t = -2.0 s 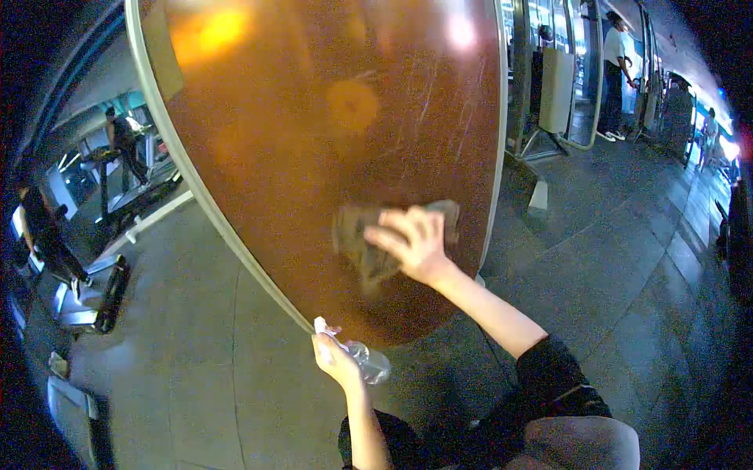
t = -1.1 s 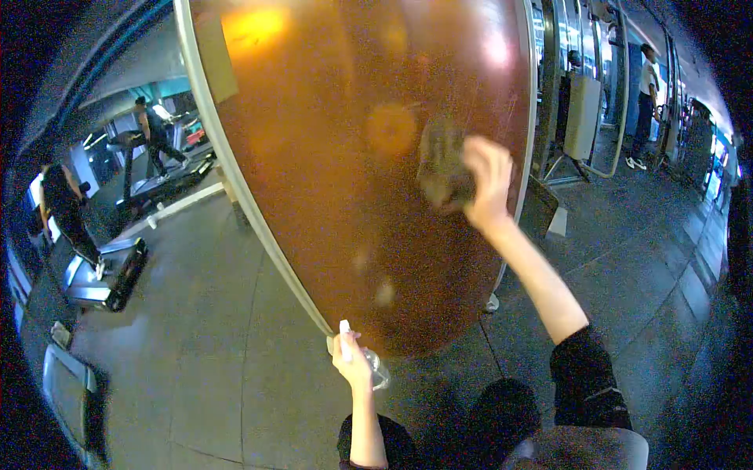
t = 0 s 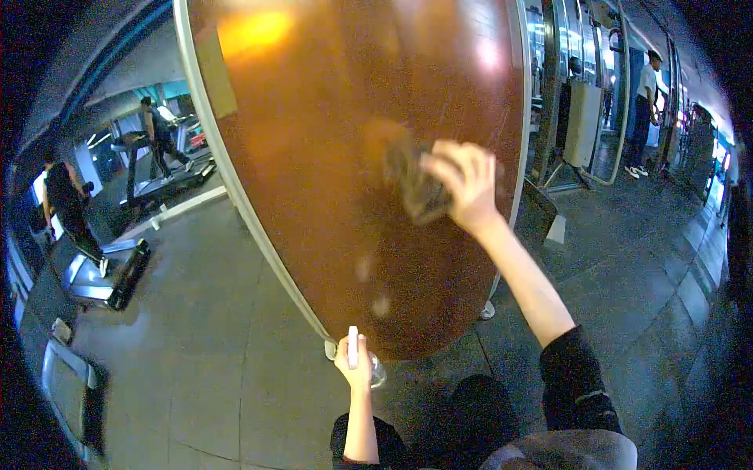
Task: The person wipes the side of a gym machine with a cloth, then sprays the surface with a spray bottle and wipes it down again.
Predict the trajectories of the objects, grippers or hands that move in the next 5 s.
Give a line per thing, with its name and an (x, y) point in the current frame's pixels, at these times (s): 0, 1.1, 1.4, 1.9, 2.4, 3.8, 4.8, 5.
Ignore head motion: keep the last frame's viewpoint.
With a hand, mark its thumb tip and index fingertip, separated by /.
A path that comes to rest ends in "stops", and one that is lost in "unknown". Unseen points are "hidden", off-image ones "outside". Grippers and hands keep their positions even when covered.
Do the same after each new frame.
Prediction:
dark brown cloth: (424, 180) (434, 231) (479, 251) (482, 247) (491, 136) (462, 167) (468, 150) (477, 118)
clear spray bottle with white nozzle: (366, 363) (361, 357) (397, 302) (414, 258) (377, 355) (371, 383) stops
left hand: (359, 335)/(358, 338) (357, 333)/(354, 333) (406, 273)/(397, 269) (421, 220)/(415, 236) (369, 328)/(367, 332) (357, 356)/(360, 364) stops
right hand: (446, 179)/(425, 160) (438, 247)/(451, 219) (470, 264)/(492, 248) (475, 261)/(495, 244) (481, 156)/(507, 134) (465, 177)/(481, 153) (475, 166)/(487, 136) (477, 143)/(498, 108)

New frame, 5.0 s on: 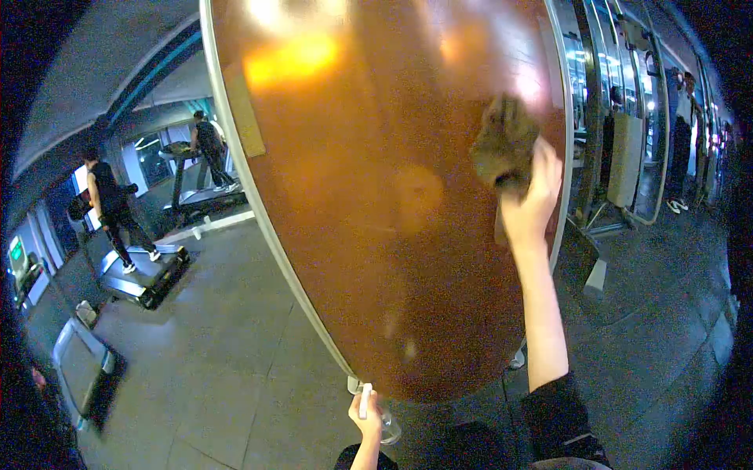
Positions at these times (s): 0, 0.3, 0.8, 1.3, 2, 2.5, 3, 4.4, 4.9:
dark brown cloth: (506, 150) (449, 274) (437, 257) (434, 117) (446, 124) (415, 273) (420, 254) (454, 286) (551, 256)
right hand: (507, 179)/(529, 138) (471, 273)/(458, 253) (456, 266)/(445, 237) (456, 156)/(455, 97) (470, 158)/(466, 103) (436, 269)/(420, 248) (437, 256)/(414, 236) (462, 285)/(452, 272) (539, 261)/(554, 252)

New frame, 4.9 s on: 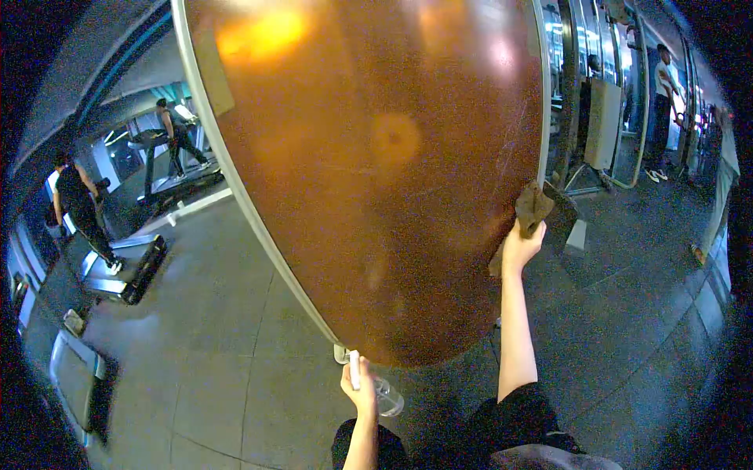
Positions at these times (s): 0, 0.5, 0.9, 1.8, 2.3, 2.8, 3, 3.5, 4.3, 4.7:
dark brown cloth: (531, 215) (397, 261) (536, 214) (504, 200) (490, 149) (462, 241) (496, 174) (497, 194) (459, 249) (517, 129)
clear spray bottle with white nozzle: (376, 390) (379, 387) (377, 386) (375, 390) (376, 389) (374, 391) (372, 392) (373, 392) (368, 390) (360, 393)
right hand: (519, 220)/(533, 211) (402, 263)/(384, 252) (523, 212)/(534, 207) (484, 211)/(508, 194) (490, 164)/(514, 135) (463, 245)/(478, 229) (494, 173)/(508, 156) (493, 205)/(509, 180) (467, 238)/(478, 222) (510, 131)/(522, 114)

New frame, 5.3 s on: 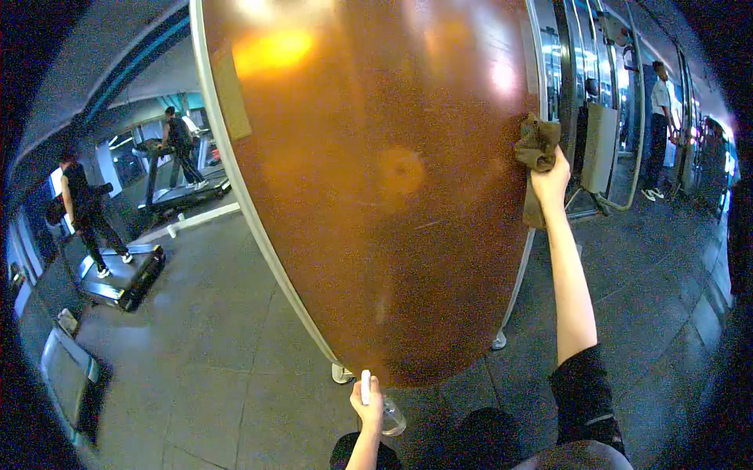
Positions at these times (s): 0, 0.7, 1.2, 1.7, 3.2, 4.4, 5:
dark brown cloth: (538, 150) (529, 166) (530, 115) (499, 179) (448, 176) (421, 263) (432, 254)
right hand: (531, 159)/(545, 143) (525, 175)/(538, 156) (523, 131)/(539, 112) (501, 190)/(519, 163) (474, 178)/(465, 156) (431, 248)/(423, 241) (440, 252)/(432, 239)

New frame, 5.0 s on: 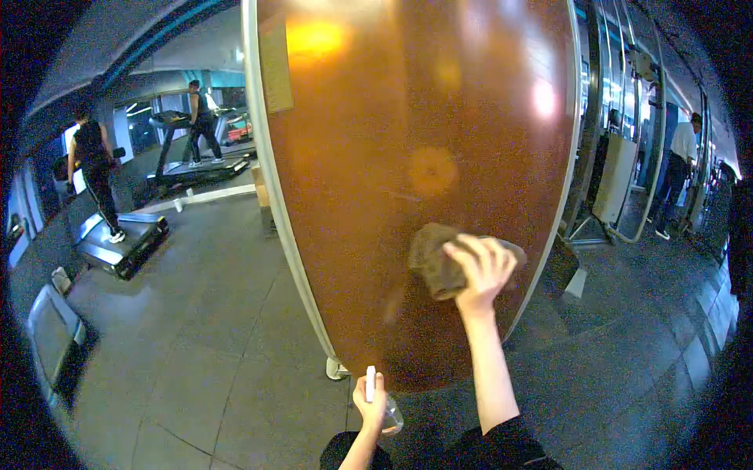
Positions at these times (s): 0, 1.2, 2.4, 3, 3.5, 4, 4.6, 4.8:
dark brown cloth: (451, 260) (412, 269) (468, 247) (400, 315) (402, 309) (395, 308) (540, 239) (544, 243)
right hand: (459, 259)/(452, 245) (419, 268)/(406, 251) (470, 256)/(469, 237) (397, 318)/(386, 309) (404, 305)/(394, 293) (392, 309)/(383, 297) (524, 242)/(540, 229) (528, 247)/(542, 234)

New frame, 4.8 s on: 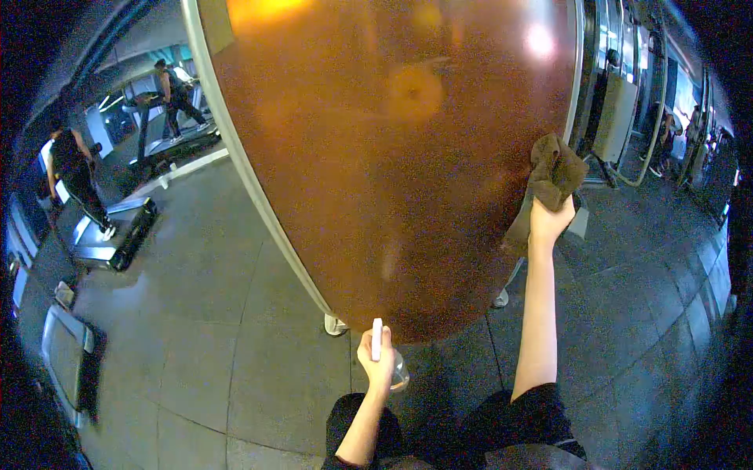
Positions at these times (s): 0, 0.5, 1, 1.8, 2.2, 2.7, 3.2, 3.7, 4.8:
dark brown cloth: (553, 179) (433, 278) (435, 304) (406, 282) (443, 280) (385, 258) (470, 203) (520, 232) (442, 114)
clear spray bottle with white nozzle: (391, 363) (395, 360) (390, 358) (395, 355) (391, 351) (388, 359) (391, 350) (410, 327) (390, 341)
left hand: (386, 329)/(386, 334) (390, 328)/(391, 333) (389, 328)/(389, 335) (397, 333)/(392, 329) (390, 325)/(389, 327) (387, 329)/(387, 335) (398, 331)/(394, 334) (414, 298)/(402, 299) (388, 317)/(383, 314)
right hand: (535, 183)/(551, 169) (450, 276)/(420, 243) (463, 301)/(414, 230) (438, 282)/(387, 197) (473, 269)/(465, 218) (402, 264)/(392, 245) (474, 215)/(483, 197) (504, 235)/(526, 229) (473, 121)/(453, 93)

